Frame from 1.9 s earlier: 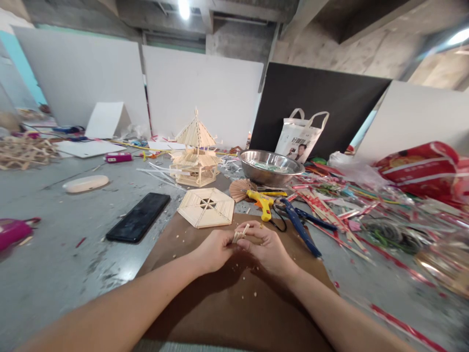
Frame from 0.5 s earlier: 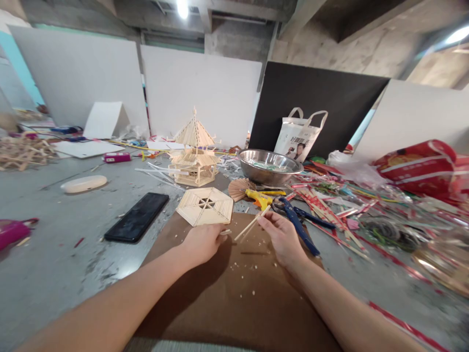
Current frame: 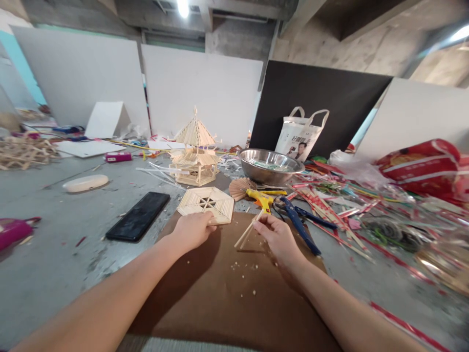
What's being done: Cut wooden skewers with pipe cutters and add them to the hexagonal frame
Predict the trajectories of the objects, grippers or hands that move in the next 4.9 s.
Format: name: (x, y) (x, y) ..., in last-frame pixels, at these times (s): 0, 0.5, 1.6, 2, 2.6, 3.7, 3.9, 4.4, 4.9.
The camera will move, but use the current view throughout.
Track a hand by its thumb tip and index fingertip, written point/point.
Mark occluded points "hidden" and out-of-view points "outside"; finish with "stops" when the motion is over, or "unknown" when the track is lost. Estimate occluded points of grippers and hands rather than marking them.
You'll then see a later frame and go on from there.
blue pipe cutter: (296, 218) (296, 218) (296, 218) (296, 218) (294, 213) (273, 201) (266, 204) (270, 212) (266, 210)
short wooden stick: (212, 223) (194, 203) (196, 210) stops
short wooden guide stick: (247, 237) (247, 238) (237, 244) (229, 232) (228, 232) (224, 228) (228, 238) (235, 242) (229, 232)
wooden skewer piece: (248, 230) (247, 231) (241, 238) (231, 225) (230, 226) (226, 221) (231, 231) (237, 237) (232, 228)
left hand: (213, 226)/(209, 222) (201, 204)/(203, 202) (243, 237)/(239, 249) (234, 226)/(232, 233) (233, 228)/(233, 230) (232, 223)/(231, 227) (237, 231)/(234, 236) (243, 240)/(244, 245) (234, 229)/(235, 236)
right hand: (254, 221)/(253, 224) (252, 224)/(251, 226) (243, 233)/(242, 237) (277, 215)/(278, 213) (291, 222)/(299, 217) (272, 214)/(273, 213) (268, 221)/(267, 218) (261, 238)/(251, 221) (257, 229)/(256, 221)

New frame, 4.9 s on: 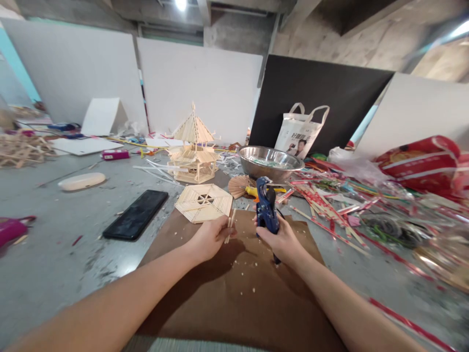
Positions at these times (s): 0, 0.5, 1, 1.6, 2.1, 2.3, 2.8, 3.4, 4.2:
blue pipe cutter: (266, 208) (252, 215) (246, 222) (244, 224) stops
wooden skewer piece: (231, 226) (228, 214) (231, 212) (233, 214) stops
left hand: (233, 227)/(234, 234) (228, 223)/(228, 232) (225, 222)/(225, 224) (224, 224)/(223, 226) (227, 224)/(226, 226) (227, 225)/(227, 226) (226, 224)/(226, 229) (227, 225)/(225, 230) (228, 227)/(226, 233)
right hand: (257, 227)/(255, 219) (260, 233)/(258, 212) (256, 239)/(252, 220) (256, 241)/(251, 225) (254, 239)/(255, 231) (253, 238)/(255, 231) (253, 239)/(255, 231) (253, 240)/(255, 232) (255, 240)/(256, 238)

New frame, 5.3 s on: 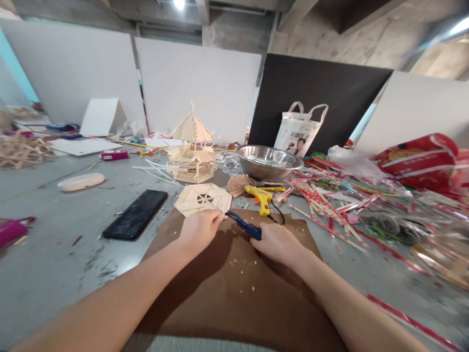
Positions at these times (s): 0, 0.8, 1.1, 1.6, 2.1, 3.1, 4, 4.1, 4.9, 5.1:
blue pipe cutter: (248, 227) (246, 229) (247, 231) (255, 245) stops
short wooden guide stick: hidden hidden hidden (222, 224) (222, 222) (233, 242) (231, 248) (231, 248) (231, 245) (230, 236)
wooden skewer piece: (221, 216) (199, 200) (198, 204) (195, 210) stops
long wooden skewer: hidden hidden hidden hidden hidden (263, 214) (258, 216) (258, 216) (242, 232) (238, 238)
long wooden skewer: hidden hidden hidden hidden hidden (265, 215) (260, 217) (260, 217) (243, 233) (239, 239)
left hand: (221, 217)/(218, 223) (201, 205)/(204, 205) (220, 211)/(217, 217) (223, 229)/(219, 237) (224, 225)/(218, 237) (240, 242)/(234, 241) (237, 242)/(226, 251) (237, 243)/(226, 251) (240, 242)/(228, 253) (239, 234)/(228, 248)
right hand: (255, 237)/(258, 238) (247, 242)/(257, 231) (243, 243)/(252, 221) (292, 208)/(291, 209) unknown

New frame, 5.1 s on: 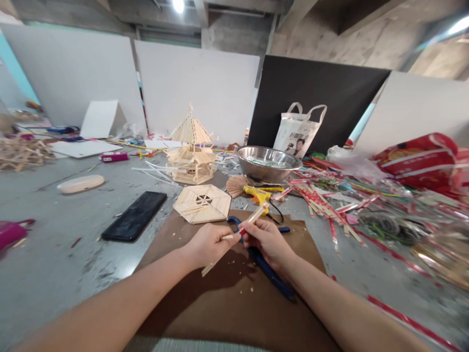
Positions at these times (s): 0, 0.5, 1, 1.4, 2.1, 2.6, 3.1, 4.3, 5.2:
blue pipe cutter: (256, 252) (256, 252) (256, 252) (256, 252) (256, 252) (256, 252) (256, 252) (256, 252) (250, 243)
short wooden guide stick: (228, 237) (220, 229) (214, 220) (215, 223) (210, 220) (217, 227) hidden (231, 244) (222, 221)
long wooden skewer: (236, 239) (249, 217) (242, 205) (248, 211) (242, 194) (250, 213) (280, 207) (250, 216) (228, 197)
long wooden skewer: (237, 240) (248, 218) (241, 206) (246, 211) (264, 205) (251, 208) stops
red and clear plastic wrapper: (259, 213) (273, 206) hidden hidden hidden hidden hidden hidden hidden
left hand: (237, 235)/(226, 249) (233, 227)/(223, 245) (224, 217)/(217, 233) (228, 222)/(221, 239) (222, 216)/(219, 231) (229, 225)/(222, 243) (225, 215)/(226, 227) (236, 238)/(243, 242) (224, 226)/(221, 233)
right hand: (245, 223)/(242, 228) (286, 195)/(284, 200) (333, 190)/(350, 182) (278, 199)/(272, 200) (282, 201)/(281, 203) (267, 211)/(267, 194) (275, 209)/(271, 205) (240, 231)/(231, 229) (249, 244)/(260, 238)

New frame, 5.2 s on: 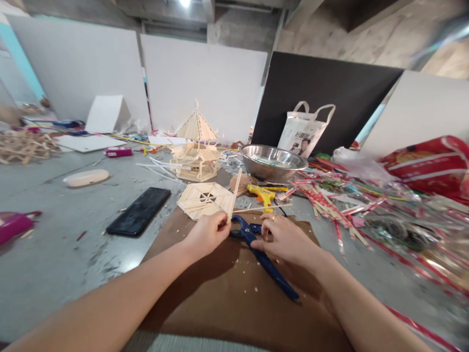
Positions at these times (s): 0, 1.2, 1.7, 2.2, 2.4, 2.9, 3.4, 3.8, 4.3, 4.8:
blue pipe cutter: (257, 243) (260, 228) (259, 226) (259, 226) (258, 226) (258, 226) (258, 225) (258, 225) (257, 217) (249, 226)
right hand: (254, 244)/(265, 238) (276, 239)/(269, 231) (270, 238)/(267, 228) unknown

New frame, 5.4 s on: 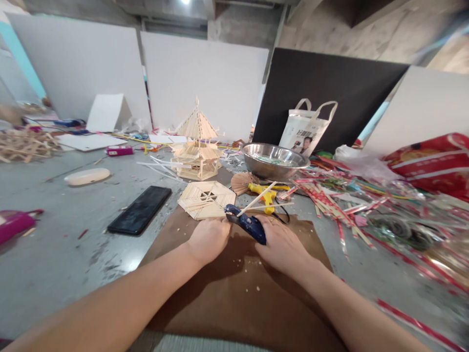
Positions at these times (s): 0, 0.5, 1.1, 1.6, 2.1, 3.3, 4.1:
blue pipe cutter: (250, 225) (249, 225) (251, 226) (255, 222) (258, 220) (253, 223) (252, 225)
long wooden skewer: (254, 201) (251, 199) (251, 200) (256, 198) (257, 199) (262, 200) (266, 206)
left hand: (228, 227)/(227, 228) (229, 227)/(227, 230) (231, 228)/(230, 230) (232, 222)/(229, 228) (231, 223)/(230, 223) (240, 222)/(246, 225) (235, 225)/(240, 228)
right hand: (261, 241)/(254, 220) (259, 239)/(256, 223) (258, 236)/(259, 231) (260, 235)/(263, 227) (261, 232)/(265, 225) (261, 239)/(253, 216) (262, 243)/(252, 216)

